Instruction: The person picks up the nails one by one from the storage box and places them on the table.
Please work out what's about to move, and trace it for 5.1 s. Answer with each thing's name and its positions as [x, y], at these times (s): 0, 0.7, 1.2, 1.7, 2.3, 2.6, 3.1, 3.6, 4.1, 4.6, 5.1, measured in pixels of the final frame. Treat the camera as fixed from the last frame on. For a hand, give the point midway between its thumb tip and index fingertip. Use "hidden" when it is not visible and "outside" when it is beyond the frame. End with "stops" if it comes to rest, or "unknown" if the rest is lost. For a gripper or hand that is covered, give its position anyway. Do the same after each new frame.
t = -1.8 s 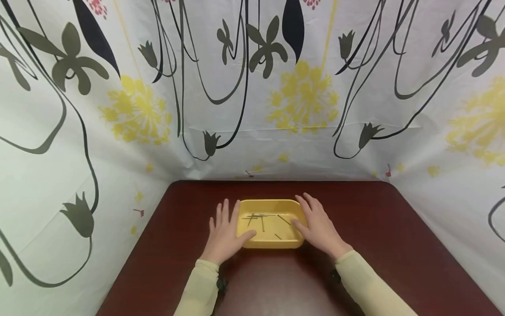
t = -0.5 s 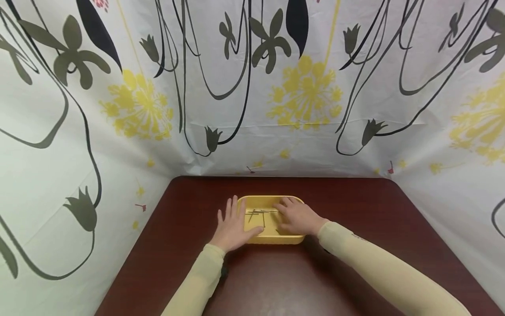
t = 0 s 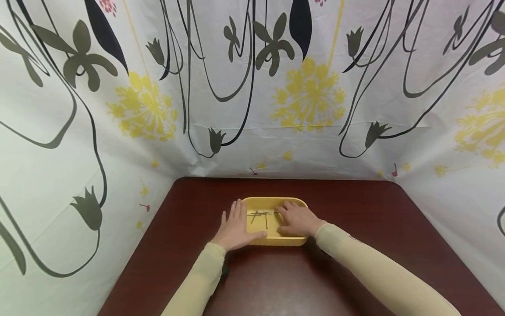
thin metal nail: hidden [282, 219] [282, 218] [282, 219] [280, 220] [281, 216] [290, 211] [301, 210] [321, 214] [336, 224] [354, 231]
right hand: [281, 219] [287, 220] [289, 220] [288, 221] [285, 221] [286, 219] [296, 214] [311, 212] [330, 217] [348, 226] [362, 234]

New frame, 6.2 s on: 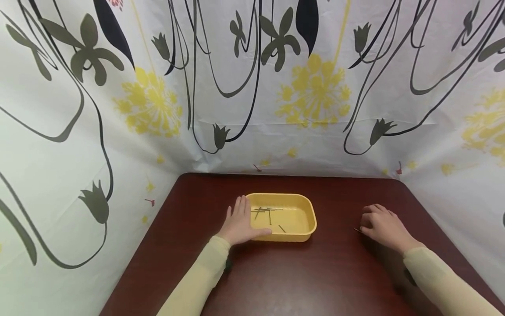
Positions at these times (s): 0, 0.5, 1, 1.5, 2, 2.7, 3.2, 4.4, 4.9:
right hand: [366, 228] [340, 206] [310, 199] [296, 204] [288, 207] [286, 210] [287, 209] [286, 211] [289, 209]

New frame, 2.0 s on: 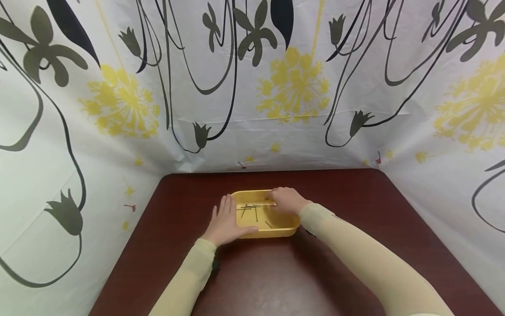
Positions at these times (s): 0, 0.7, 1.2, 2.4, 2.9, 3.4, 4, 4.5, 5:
thin metal nail: [262, 205] [262, 205] [261, 205] [258, 207] [262, 205] [268, 205] [282, 205] [295, 206] [311, 212]
right hand: [273, 203] [271, 206] [272, 205] [271, 208] [274, 205] [280, 206] [295, 206] [309, 210] [327, 216]

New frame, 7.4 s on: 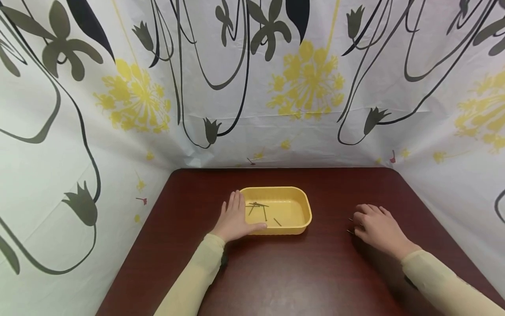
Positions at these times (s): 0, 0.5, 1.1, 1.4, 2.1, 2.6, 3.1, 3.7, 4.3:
right hand: [359, 227] [347, 209] [323, 195] [310, 193] [292, 208] [286, 223] stops

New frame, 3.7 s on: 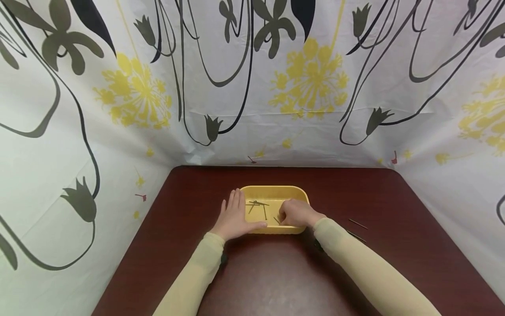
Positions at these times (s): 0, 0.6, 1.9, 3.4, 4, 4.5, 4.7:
thin metal nail: [278, 220] [277, 223] [278, 214] [306, 205] [333, 213] [352, 221] [356, 226]
right hand: [288, 224] [288, 224] [287, 217] [317, 209] [347, 219] [365, 227] [370, 231]

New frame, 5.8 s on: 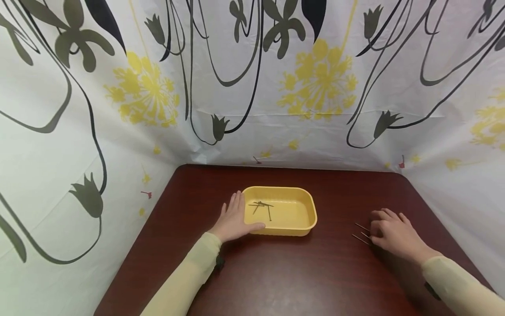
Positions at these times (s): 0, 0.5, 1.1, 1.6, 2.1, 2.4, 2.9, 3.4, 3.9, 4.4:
right hand: [377, 238] [368, 221] [335, 195] [307, 185] [286, 191] [280, 195] [273, 201] stops

